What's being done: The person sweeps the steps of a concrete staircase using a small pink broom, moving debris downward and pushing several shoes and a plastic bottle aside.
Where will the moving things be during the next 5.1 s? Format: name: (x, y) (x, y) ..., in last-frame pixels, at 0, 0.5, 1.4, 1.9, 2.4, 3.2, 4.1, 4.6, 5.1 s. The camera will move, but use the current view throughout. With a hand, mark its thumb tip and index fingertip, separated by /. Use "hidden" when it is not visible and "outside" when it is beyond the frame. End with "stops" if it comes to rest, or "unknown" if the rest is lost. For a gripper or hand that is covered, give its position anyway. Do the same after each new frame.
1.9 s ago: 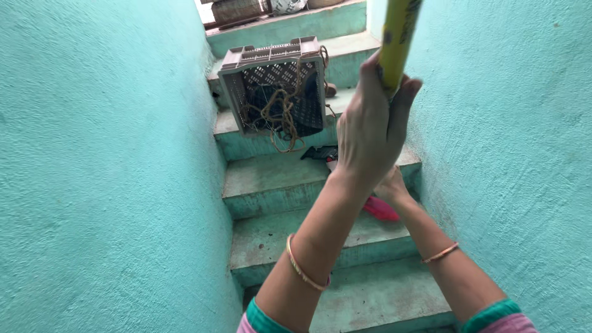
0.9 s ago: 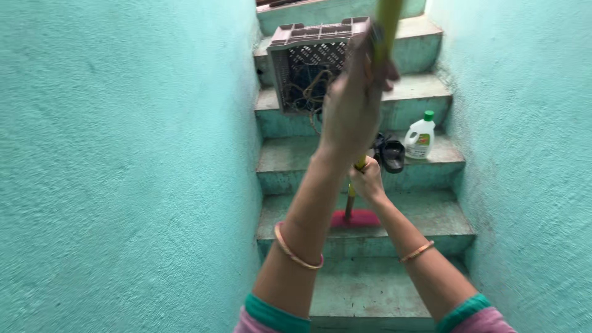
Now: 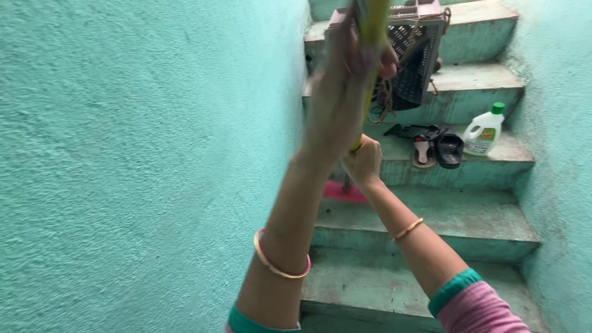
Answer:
pink broom with long yellow handle: (370, 56) (342, 76) (334, 68) (384, 84) (376, 39) (359, 67) outside outside outside
left hand: (364, 58)/(358, 12) (333, 37)/outside (337, 78)/(322, 43) (367, 88)/(360, 52) (365, 59)/(354, 10) (353, 82)/(367, 77) outside outside outside
right hand: (339, 142)/(349, 146) (322, 144)/(337, 158) (326, 158)/(330, 156) (331, 143)/(340, 149) (331, 134)/(340, 129) (323, 146)/(334, 148) (422, 130)/(430, 140) (481, 148)/(490, 163) (510, 150)/(515, 166)

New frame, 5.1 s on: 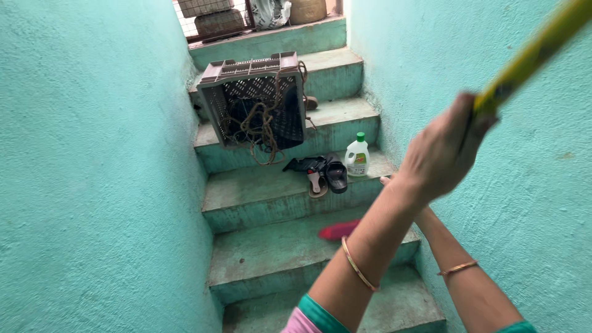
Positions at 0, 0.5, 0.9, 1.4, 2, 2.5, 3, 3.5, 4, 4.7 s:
pink broom with long yellow handle: (492, 97) (499, 117) (527, 107) (546, 32) (475, 21) (465, 33) (384, 66) (283, 183) (241, 164) (252, 186)
left hand: (496, 114)/(483, 106) (512, 132)/(499, 119) (535, 125)/(524, 113) (546, 67)/(537, 58) (494, 49)/(495, 41) (471, 67)/(479, 71) (367, 90)/(385, 96) (247, 204)/(267, 181) (200, 196)/(229, 185) (196, 210)/(215, 202)
right hand: (386, 172)/(395, 183) (393, 173)/(401, 184) (393, 176)/(401, 184) (392, 181)/(400, 188) (388, 177)/(395, 182) (381, 187)/(388, 190) (332, 208)/(341, 205) (271, 246)/(276, 232) (265, 257)/(271, 260) (254, 254)/(256, 244)

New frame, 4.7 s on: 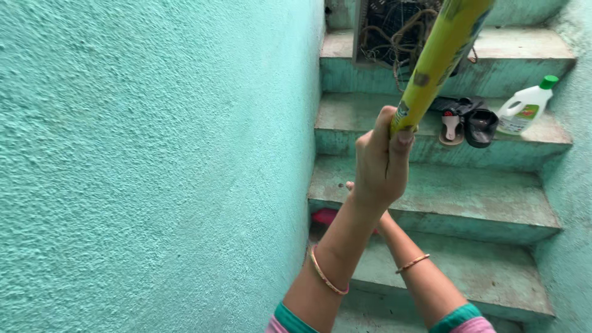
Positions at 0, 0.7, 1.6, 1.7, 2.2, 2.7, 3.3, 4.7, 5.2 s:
pink broom with long yellow handle: (406, 118) (393, 92) (372, 71) (389, 100) (437, 64) (539, 44) outside outside outside
left hand: (399, 124)/(405, 123) (396, 100)/(399, 105) (365, 89)/(376, 93) (380, 109)/(389, 112) (440, 78)/(443, 88) (572, 65)/(562, 75) outside outside outside
right hand: (353, 187)/(355, 178) (347, 190)/(347, 181) (336, 189)/(333, 178) (340, 179)/(338, 168) (373, 186)/(372, 172) (418, 197)/(418, 190) (465, 208)/(466, 206) (513, 209)/(524, 222) (516, 201)/(522, 217)

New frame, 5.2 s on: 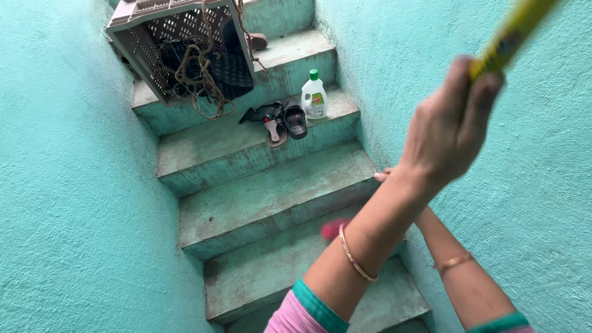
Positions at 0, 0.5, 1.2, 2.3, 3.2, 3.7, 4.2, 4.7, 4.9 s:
pink broom with long yellow handle: (488, 63) (433, 49) (375, 50) (140, 107) (163, 189) (147, 186) (133, 181) (145, 169) (185, 185)
left hand: (488, 85)/(479, 85) (439, 68)/(437, 69) (379, 82)/(390, 87) (17, 173)/(60, 138) (64, 236)/(107, 201) (73, 227)/(115, 204) (52, 232)/(105, 207) (67, 218)/(108, 196) (94, 228)/(124, 201)
right hand: (378, 179)/(389, 188) (382, 186)/(380, 177) (345, 193)/(348, 195) (210, 215)/(214, 212) (196, 258)/(202, 246) (194, 248)/(198, 229) (195, 259)/(201, 252) (217, 253)/(221, 251) (218, 241)/(220, 234)

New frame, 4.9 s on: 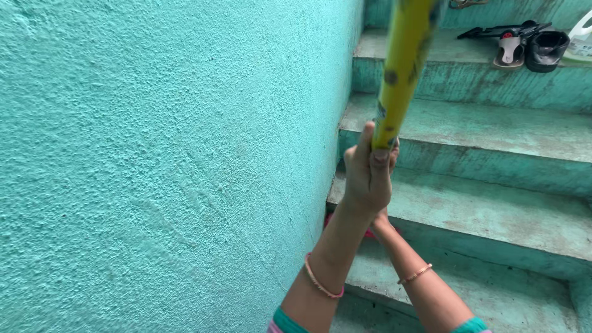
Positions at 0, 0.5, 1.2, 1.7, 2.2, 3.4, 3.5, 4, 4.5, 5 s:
pink broom with long yellow handle: (386, 137) (386, 136) (407, 137) (474, 151) (540, 144) outside outside outside outside outside
left hand: (379, 145)/(391, 131) (375, 145)/(387, 140) (400, 144)/(403, 142) (478, 149)/(479, 144) (572, 153)/(567, 149) outside outside outside outside outside
right hand: (352, 195)/(353, 190) (353, 197)/(354, 188) (360, 196)/(365, 186) (396, 202)/(407, 198) (424, 202)/(434, 207) (484, 224)/(495, 236) (495, 227)/(506, 240) (520, 238)/(529, 254) (525, 243)/(533, 261) (552, 247)/(561, 238)

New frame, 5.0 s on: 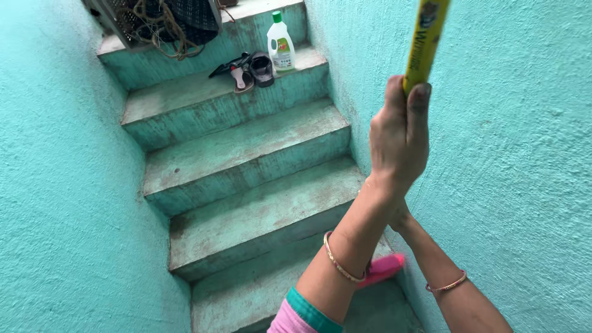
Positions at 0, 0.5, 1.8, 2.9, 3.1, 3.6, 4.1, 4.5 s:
pink broom with long yellow handle: (416, 78) (388, 104) (320, 107) (268, 135) (215, 126) (141, 153) (137, 180) (138, 180)
left hand: (422, 96)/(419, 96) (396, 116)/(396, 117) (324, 121)/(336, 126) (254, 152)/(271, 148) (199, 147)/(223, 147) (111, 174)/(141, 170) (94, 197)/(124, 195) (73, 198)/(108, 188)
right hand: (368, 193)/(371, 183) (359, 212)/(364, 205) (334, 214)/(345, 222) (285, 222)/(289, 225) (256, 231)/(269, 239) (200, 250)/(211, 253) (169, 258)/(172, 251) (180, 242)/(184, 233)

